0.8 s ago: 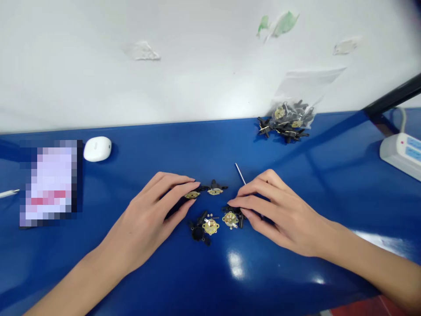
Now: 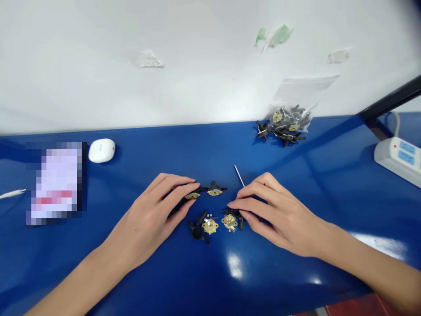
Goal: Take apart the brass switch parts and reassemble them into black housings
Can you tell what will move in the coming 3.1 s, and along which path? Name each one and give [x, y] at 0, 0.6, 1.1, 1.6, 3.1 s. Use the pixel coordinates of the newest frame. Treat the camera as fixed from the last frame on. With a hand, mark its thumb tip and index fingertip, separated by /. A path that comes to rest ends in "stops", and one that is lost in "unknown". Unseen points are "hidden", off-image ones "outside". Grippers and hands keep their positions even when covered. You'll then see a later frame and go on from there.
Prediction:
screwdriver with purple and red handle: [245, 185] [245, 185] [245, 185] [245, 185] [252, 200]
right hand: [246, 215]/[232, 208] [247, 214]/[233, 206] [247, 214]/[233, 203] [248, 217]/[233, 204] [253, 198]/[243, 181]

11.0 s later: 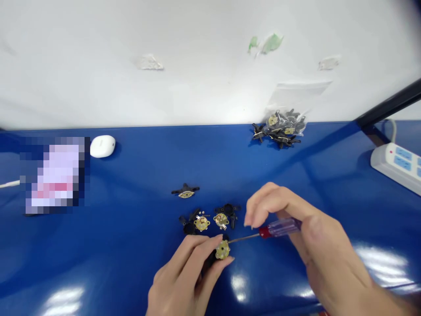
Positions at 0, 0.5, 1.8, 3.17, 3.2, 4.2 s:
screwdriver with purple and red handle: [266, 232] [270, 247] [264, 254] [281, 245] [282, 246] [285, 251]
left hand: [225, 259]/[224, 245] [228, 260]/[227, 244] [225, 264]/[224, 250] [228, 261]/[225, 246] [229, 261]/[225, 247] [226, 259]/[233, 245]
right hand: [290, 222]/[261, 237] [311, 230]/[283, 251] [327, 226]/[288, 282] [329, 234]/[303, 255] [324, 230]/[301, 252] [344, 237]/[300, 288]

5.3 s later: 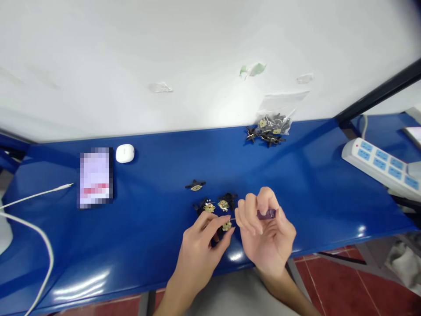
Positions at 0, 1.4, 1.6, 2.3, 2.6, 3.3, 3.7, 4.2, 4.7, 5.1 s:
black switch housing with brass plate: [226, 226] [226, 226] [226, 226] [226, 226] [227, 226] [222, 222] [219, 220] [227, 227] stops
screwdriver with purple and red handle: [258, 216] [261, 213] [261, 213] [259, 218] [261, 213] [249, 229] [251, 229] [248, 182] [242, 178] [265, 210]
tiny silver screw: hidden hidden hidden hidden hidden hidden [229, 224] [219, 183] [225, 186] [225, 186]
left hand: [229, 229]/[232, 220] [229, 229]/[232, 221] [228, 229]/[232, 221] [230, 229]/[233, 221] [229, 230]/[233, 222] [224, 226]/[226, 218] [222, 224]/[223, 217] [229, 232]/[229, 224] stops
right hand: [278, 203]/[263, 220] [283, 200]/[270, 216] [285, 195]/[270, 226] [292, 204]/[272, 228] [299, 200]/[270, 220] [234, 231]/[232, 227] [233, 223]/[236, 228] [222, 181]/[226, 183] [220, 172]/[224, 179] [283, 178]/[288, 216]

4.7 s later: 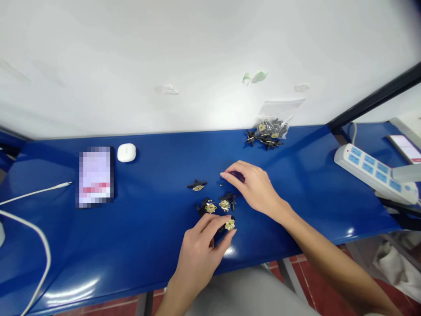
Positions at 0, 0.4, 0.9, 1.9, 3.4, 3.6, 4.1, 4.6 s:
screwdriver with purple and red handle: [243, 179] [267, 208] [267, 219] [255, 218] [261, 211] [260, 215] stops
right hand: [222, 173]/[225, 179] [285, 178]/[289, 214] [281, 203]/[280, 235] [270, 204]/[259, 225] [276, 190]/[270, 229] [278, 201]/[269, 222] [282, 202]/[270, 222] [282, 198]/[270, 224]

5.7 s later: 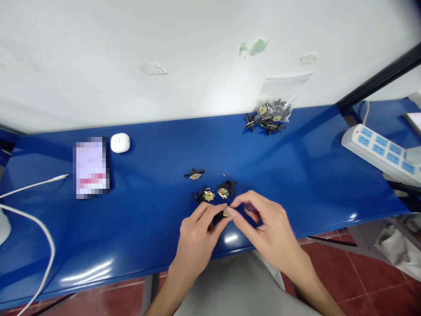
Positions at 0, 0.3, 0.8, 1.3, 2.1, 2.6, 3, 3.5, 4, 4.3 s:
screwdriver with purple and red handle: [251, 209] [247, 215] [243, 214] [236, 217] [243, 208] [244, 174] [246, 173] [244, 172] stops
tiny silver screw: hidden hidden hidden hidden [231, 206] [226, 172] [223, 172] stops
right hand: [232, 216]/[236, 216] [226, 217]/[228, 216] [230, 214]/[228, 218] [225, 213]/[229, 220] [239, 207]/[234, 210] [233, 170]/[228, 173] [228, 170]/[225, 173] stops

